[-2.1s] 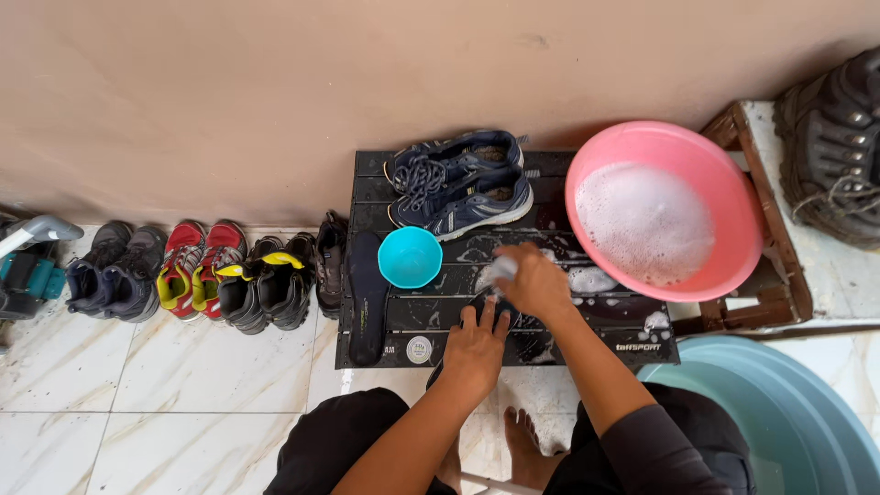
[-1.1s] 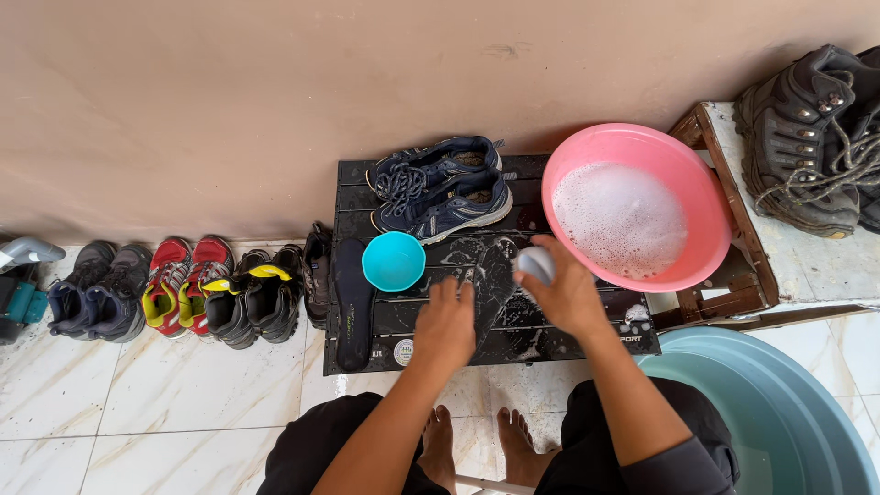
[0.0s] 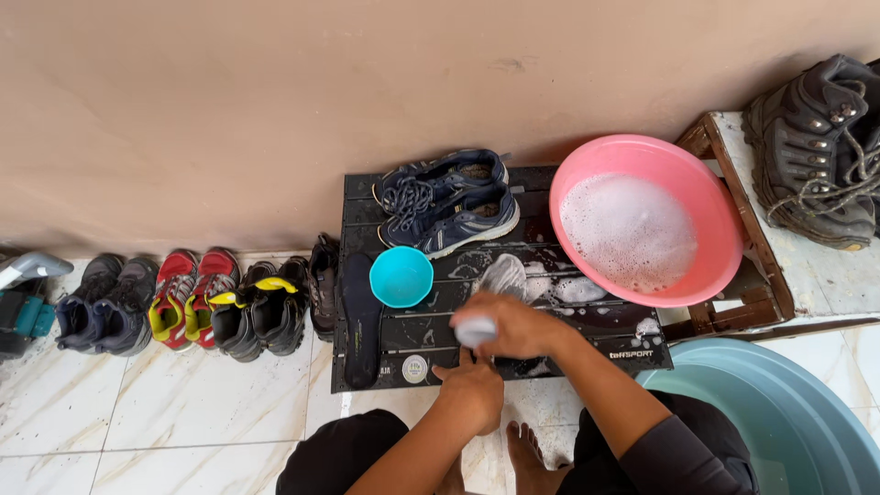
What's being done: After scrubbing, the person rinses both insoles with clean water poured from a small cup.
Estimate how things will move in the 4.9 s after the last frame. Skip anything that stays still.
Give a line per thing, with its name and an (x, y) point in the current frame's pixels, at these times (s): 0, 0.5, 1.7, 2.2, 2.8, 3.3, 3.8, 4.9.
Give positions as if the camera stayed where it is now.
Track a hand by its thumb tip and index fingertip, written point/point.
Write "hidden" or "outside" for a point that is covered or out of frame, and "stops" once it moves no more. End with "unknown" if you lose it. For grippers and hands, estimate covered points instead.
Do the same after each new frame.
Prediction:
white scrub brush: (476, 330) (528, 250) (515, 294) (526, 304) (542, 291) (517, 298) (520, 294) (549, 286)
dark insole: (494, 297) (499, 308) (500, 303) (504, 323) (494, 325) (487, 335) (491, 331) (478, 312)
left hand: (478, 418)/(487, 374) (472, 419)/(489, 371) (471, 338)/(472, 298) (513, 376)/(505, 348) (501, 359)/(480, 315) (485, 370)/(480, 335) (484, 369)/(482, 334) (478, 346)/(488, 316)
right hand: (482, 353)/(453, 324) (519, 257)/(528, 225) (509, 308)/(524, 275) (509, 304)/(523, 277) (531, 301)/(545, 265) (511, 309)/(508, 280) (515, 305)/(508, 277) (549, 298)/(547, 263)

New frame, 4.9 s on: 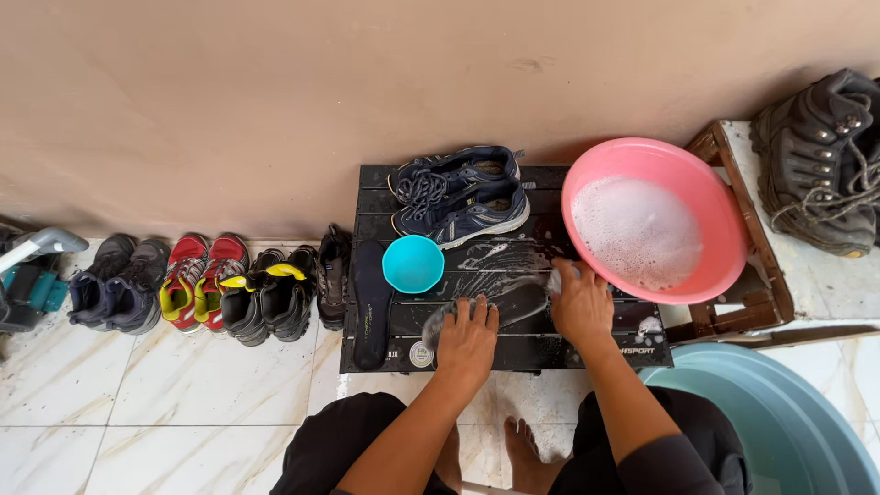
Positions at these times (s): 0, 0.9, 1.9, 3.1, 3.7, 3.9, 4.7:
small turquoise cup: (413, 264) (413, 264) (413, 264) (413, 264) (413, 264) (410, 263) (682, 314)
white scrub brush: (555, 283) (596, 313) stops
dark insole: (484, 305) (497, 341) (483, 345) (482, 312) stops
dark insole: (371, 304) (367, 308) (518, 275) (519, 313) stops
left hand: (482, 339)/(492, 311) (380, 305)/(347, 287) (490, 310)/(492, 276) (487, 377)/(479, 295) (431, 307)/(411, 279) (403, 289)/(381, 263) (615, 342)/(627, 320)
right hand: (553, 297)/(553, 263) (519, 346)/(506, 331) (499, 302)/(525, 272) (507, 335)/(519, 296) (422, 304)/(450, 243) (400, 296)/(440, 233) (669, 368)/(705, 271)

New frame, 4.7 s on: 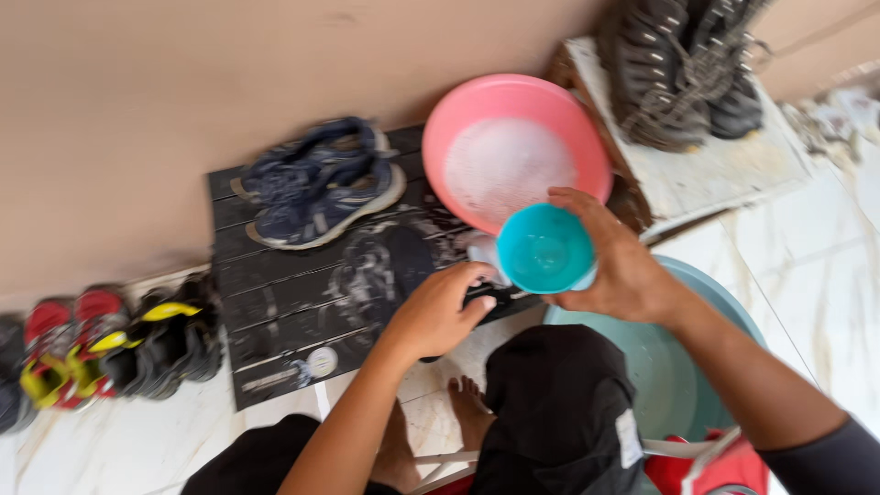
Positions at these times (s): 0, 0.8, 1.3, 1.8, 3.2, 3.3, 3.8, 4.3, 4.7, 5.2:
small turquoise cup: (546, 249) (591, 336) (633, 312) (566, 249) (403, 278) (405, 276) (384, 238) (356, 241) (346, 269) (332, 236)
dark insole: (374, 286) (374, 286) (374, 286) (374, 286) (373, 302) stops
left hand: (488, 298)/(496, 270) (576, 308)/(583, 305) (600, 288)/(610, 286) (454, 292)/(462, 276) (371, 294)/(368, 302) (377, 294)/(374, 301) (348, 235)/(357, 236) (350, 251)/(324, 226) (346, 293)/(330, 244) (338, 256)/(299, 225)
right hand: (543, 307)/(553, 201) (592, 362)/(597, 315) (620, 340)/(652, 289) (563, 298)/(577, 209) (420, 319)/(392, 240) (421, 319)/(394, 236) (381, 286)/(407, 196) (413, 237)/(390, 220) (389, 288)/(392, 299) (373, 264)/(376, 213)

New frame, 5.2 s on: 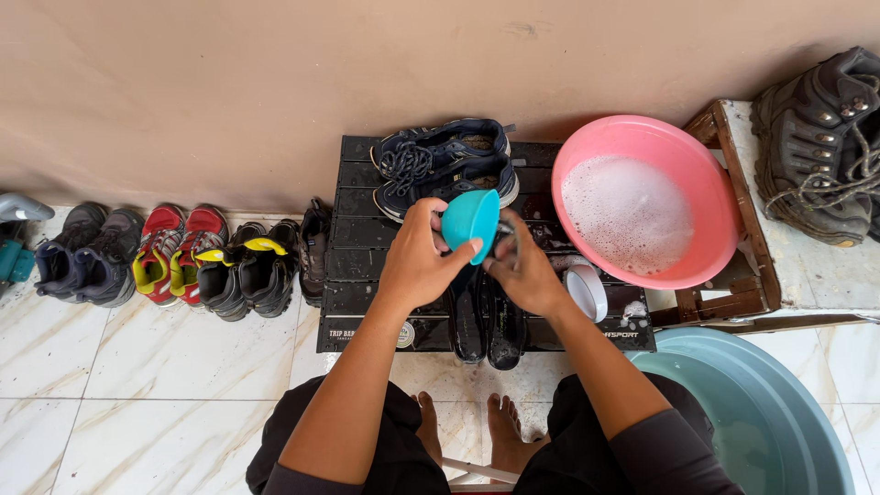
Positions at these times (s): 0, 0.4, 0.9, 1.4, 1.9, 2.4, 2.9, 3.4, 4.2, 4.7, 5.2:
small turquoise cup: (472, 226) (496, 238) (646, 276) (739, 407) (658, 420) (784, 352) (561, 260) (546, 260) (538, 304) (516, 302) (553, 282)
dark insole: (467, 305) (467, 305) (467, 305) (467, 305) (467, 305) (467, 305) (467, 305) (467, 305) (467, 305) (467, 305) (458, 291)
left hand: (477, 245)/(445, 207) (471, 241)/(464, 236) (601, 302)/(601, 282) (720, 410)/(707, 382) (747, 417)/(733, 395) (486, 313)/(479, 290) (470, 316)/(473, 280) (476, 317)/(481, 277) (490, 292)/(492, 269) (450, 315)/(444, 287) (466, 314)/(448, 282)
right hand: (486, 263)/(501, 216) (479, 283)/(528, 191) (638, 334)/(677, 227) (715, 429)/(775, 390) (630, 427)/(661, 400) (764, 394)/(821, 322) (547, 298)/(592, 226) (533, 292)/(572, 227) (549, 348)/(543, 264) (533, 341)/(514, 265) (554, 319)/(572, 245)

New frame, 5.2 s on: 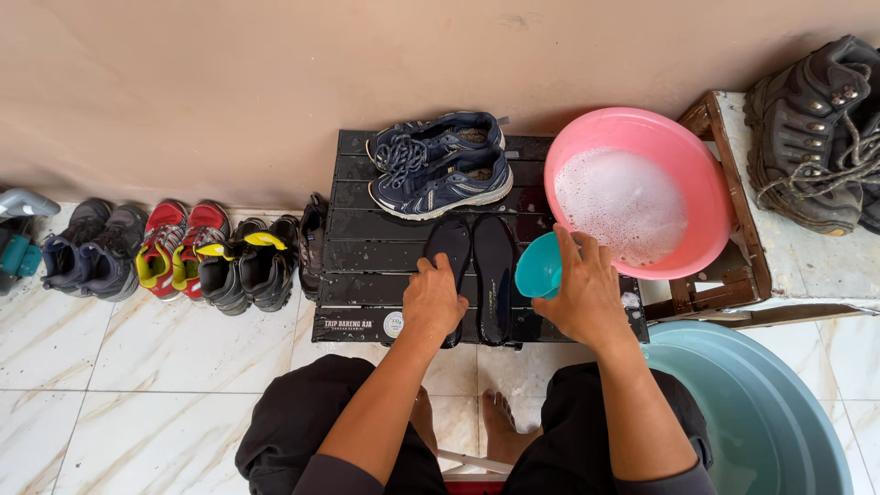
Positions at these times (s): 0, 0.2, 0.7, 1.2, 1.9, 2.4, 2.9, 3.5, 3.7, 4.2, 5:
small turquoise cup: (540, 267) (528, 264) (543, 252) (547, 250) (557, 245) (554, 247) (544, 246) (771, 348) (726, 395) (637, 403) (755, 312)
dark insole: (448, 278) (450, 275) (437, 265) (428, 278) (428, 278) (429, 276) (451, 283) stops
dark insole: (494, 279) (494, 279) (494, 279) (491, 254) (496, 260) (492, 283) stops
left hand: (456, 300)/(439, 269) (456, 295)/(437, 264) (451, 287)/(429, 267) (507, 288)/(468, 251) (520, 307)/(515, 274) (492, 305)/(469, 269) (499, 295)/(485, 265) (699, 351)/(695, 324) (715, 376)/(717, 356) (672, 393)/(669, 382) (660, 309)/(665, 297)
right hand: (541, 303)/(559, 230) (528, 301)/(545, 229) (531, 290)/(564, 217) (535, 285)/(570, 213) (543, 280)/(581, 206) (541, 282)/(577, 208) (533, 285)/(565, 210) (746, 387)/(805, 316) (708, 428)/(755, 377) (623, 424)/(645, 382) (727, 356)/(782, 278)

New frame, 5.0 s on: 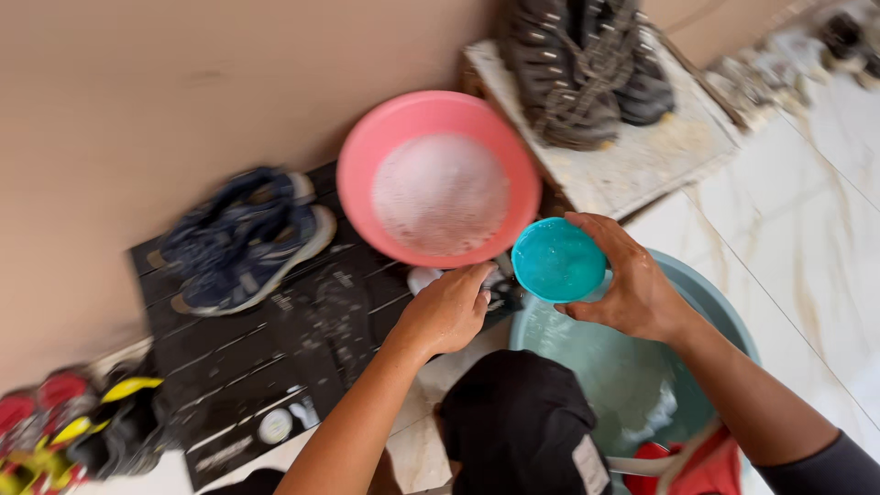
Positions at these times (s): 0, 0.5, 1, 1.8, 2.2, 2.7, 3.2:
small turquoise cup: (560, 260) (318, 282) (304, 270) (351, 288) (341, 288) (387, 317) (384, 308)
left hand: (486, 295)/(493, 275) (305, 319)/(311, 319) (299, 299)/(314, 304) (360, 338)/(367, 324) (332, 343)/(332, 305) (335, 351)/(296, 321) (285, 345)/(262, 324)
right hand: (555, 312)/(567, 218) (329, 328)/(319, 235) (315, 308)/(304, 224) (375, 328)/(338, 245) (371, 320)/(323, 248) (403, 354)/(382, 278) (360, 347)/(368, 305)

